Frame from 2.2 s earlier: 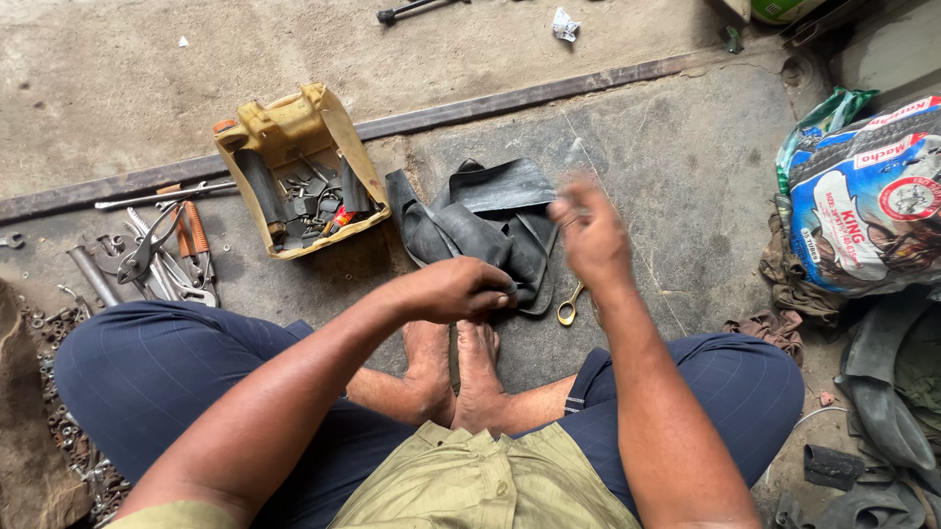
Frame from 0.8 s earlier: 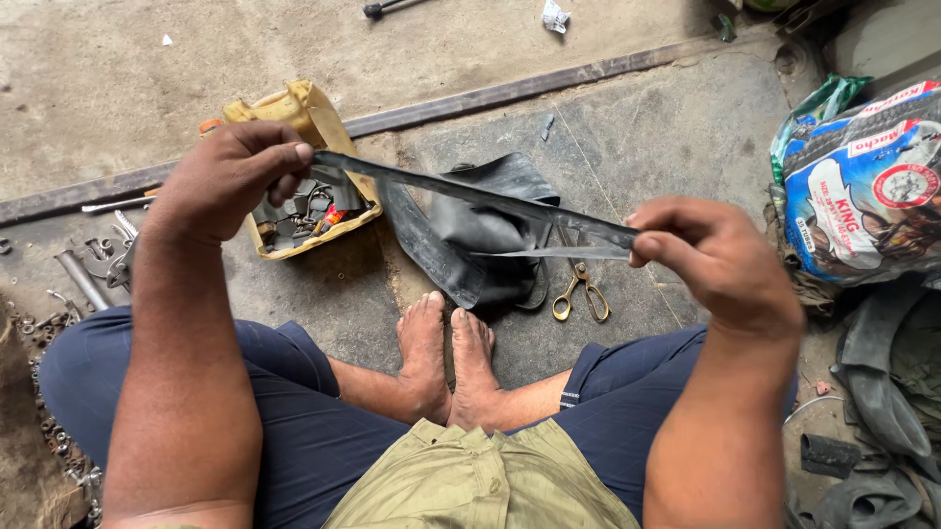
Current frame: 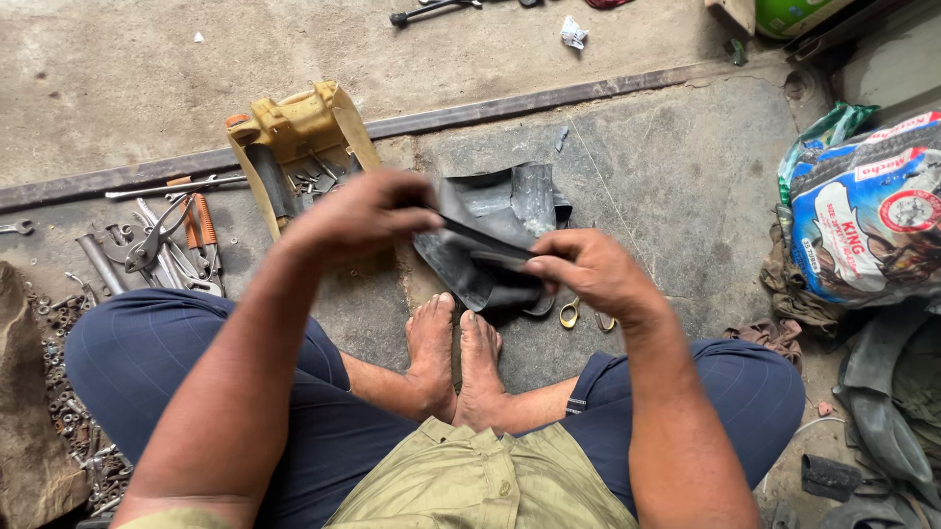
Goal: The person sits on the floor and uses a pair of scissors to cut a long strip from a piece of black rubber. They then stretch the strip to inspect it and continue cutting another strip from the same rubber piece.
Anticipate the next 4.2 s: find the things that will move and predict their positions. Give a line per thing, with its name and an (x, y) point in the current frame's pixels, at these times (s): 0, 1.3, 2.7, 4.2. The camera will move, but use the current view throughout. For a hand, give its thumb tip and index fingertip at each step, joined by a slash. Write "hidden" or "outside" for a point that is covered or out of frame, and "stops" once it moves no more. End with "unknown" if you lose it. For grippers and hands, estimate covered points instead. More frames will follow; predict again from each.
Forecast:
long thin black rubber strip: (485, 241) (452, 189) (501, 163) (713, 196)
left hand: (435, 225)/(431, 223) (165, 117)/(153, 112) (312, 137)/(305, 140) (461, 311)/(464, 290)
right hand: (531, 267)/(529, 271) (696, 250)/(694, 250) (729, 221)/(728, 227) (702, 163)/(722, 165)

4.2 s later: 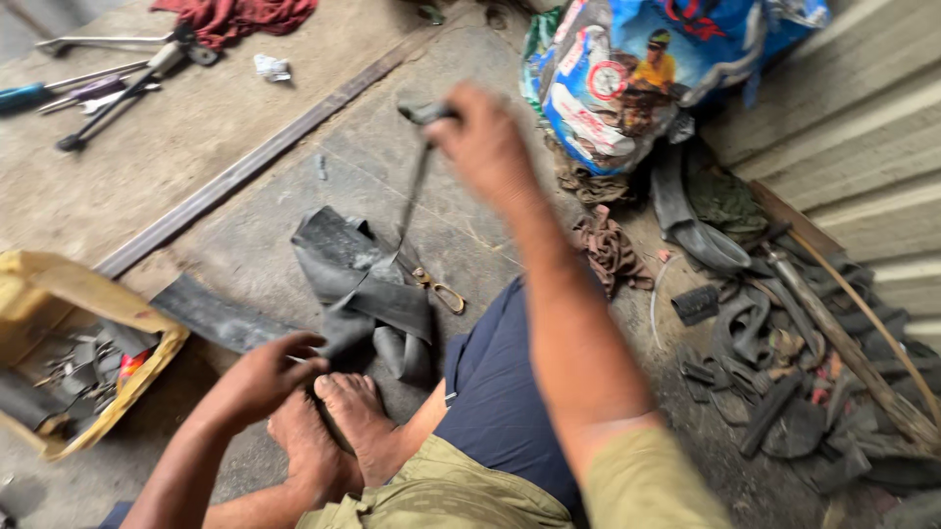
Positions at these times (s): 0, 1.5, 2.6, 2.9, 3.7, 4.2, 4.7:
wide black rubber inner tube piece: (346, 301) (346, 301) (324, 289) (308, 281) (279, 270) (286, 248) (266, 221)
long thin black rubber strip: (419, 162) (486, 147) stops
left hand: (322, 365)/(320, 343) (335, 412)/(327, 392) (336, 329)/(346, 306) (316, 323)/(328, 309) (174, 189)/(183, 182) (193, 193)/(168, 169) (306, 339)/(311, 328)
right hand: (431, 128)/(449, 121) (415, 268)/(421, 244) (320, 208)/(293, 228) (328, 191)/(282, 218) (391, 254)/(387, 227) (373, 233)/(380, 222) (355, 216)/(359, 204)

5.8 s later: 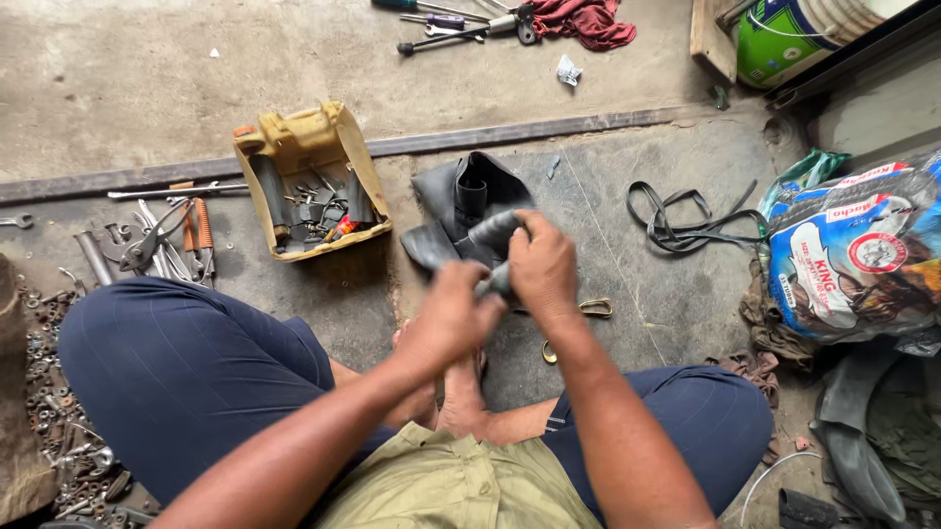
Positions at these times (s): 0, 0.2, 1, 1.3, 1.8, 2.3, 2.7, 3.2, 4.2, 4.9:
wide black rubber inner tube piece: (478, 220) (474, 220) (495, 234) (495, 251) (490, 260) (506, 258) (470, 240) (492, 236) (458, 209) (466, 210)
brass-handled scissors: (573, 313) (573, 313) (573, 313) (573, 313) (573, 313) (573, 313) (573, 313) (573, 313) (560, 319) (583, 283)
left hand: (496, 299)/(482, 269) (489, 284)/(483, 258) (466, 267)/(502, 247) (473, 272)/(501, 248) (502, 278)/(486, 231) (508, 312)/(509, 306) (453, 231)/(462, 220) (487, 282)/(498, 254) (406, 183)/(403, 169) (413, 199)/(415, 188)
right hand: (516, 225)/(517, 209) (485, 239)/(491, 206) (493, 299)/(508, 265) (465, 309)/(467, 293) (530, 254)/(516, 254) (578, 222)/(526, 227) (482, 287)/(474, 263) (522, 235)/(521, 217) (558, 323)/(580, 298) (583, 304)/(592, 300)

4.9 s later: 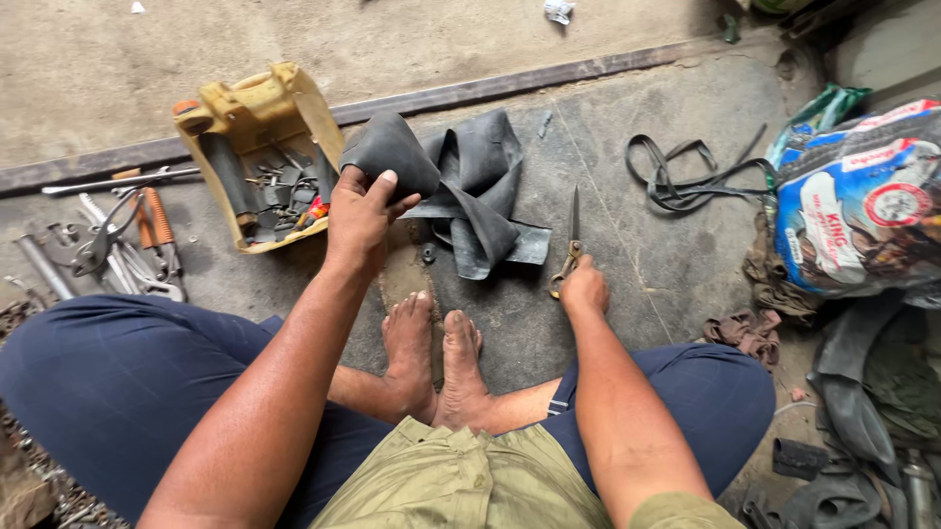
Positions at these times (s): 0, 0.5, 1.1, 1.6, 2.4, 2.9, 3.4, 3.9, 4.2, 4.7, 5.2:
wide black rubber inner tube piece: (448, 184) (448, 193) (457, 189) (438, 191) (449, 205) stops
brass-handled scissors: (573, 251) (568, 252) (562, 236) (473, 282) (452, 297) stops
left hand: (390, 174)/(391, 161) (391, 176)/(395, 169) (397, 183)/(399, 167) (369, 166)/(357, 147) (429, 213)/(428, 189) (423, 217)/(427, 196) (424, 217)/(426, 192) (425, 219)/(428, 194) (424, 220)/(427, 193) (423, 219)/(425, 193) (429, 228)/(431, 205)
right hand: (573, 273)/(582, 268) (562, 282)/(578, 269) (543, 256)/(572, 258) (462, 331)/(468, 315) (428, 343)/(446, 321) stops

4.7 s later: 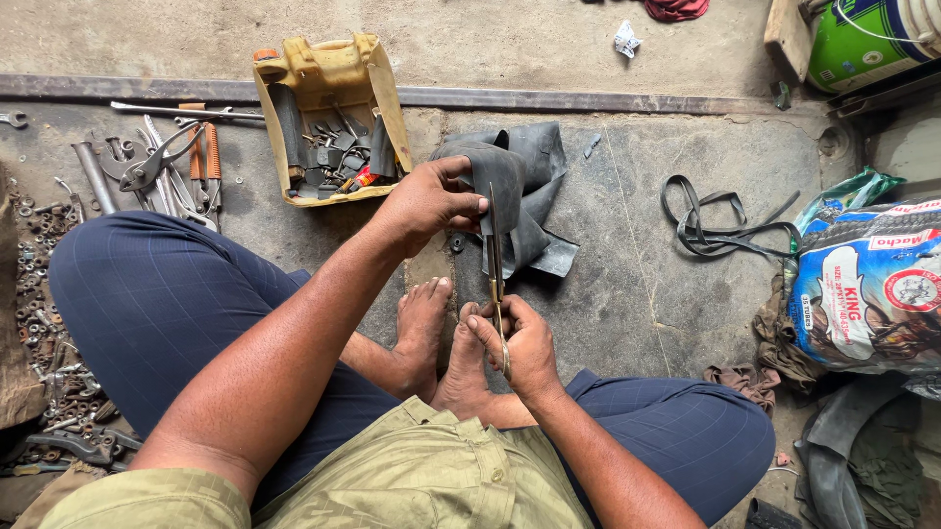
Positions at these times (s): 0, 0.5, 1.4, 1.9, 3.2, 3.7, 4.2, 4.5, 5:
left hand: (483, 202)/(488, 178) (486, 212)/(491, 191) (485, 220)/(490, 204) (480, 205)/(489, 194) (485, 212)/(488, 178) stops

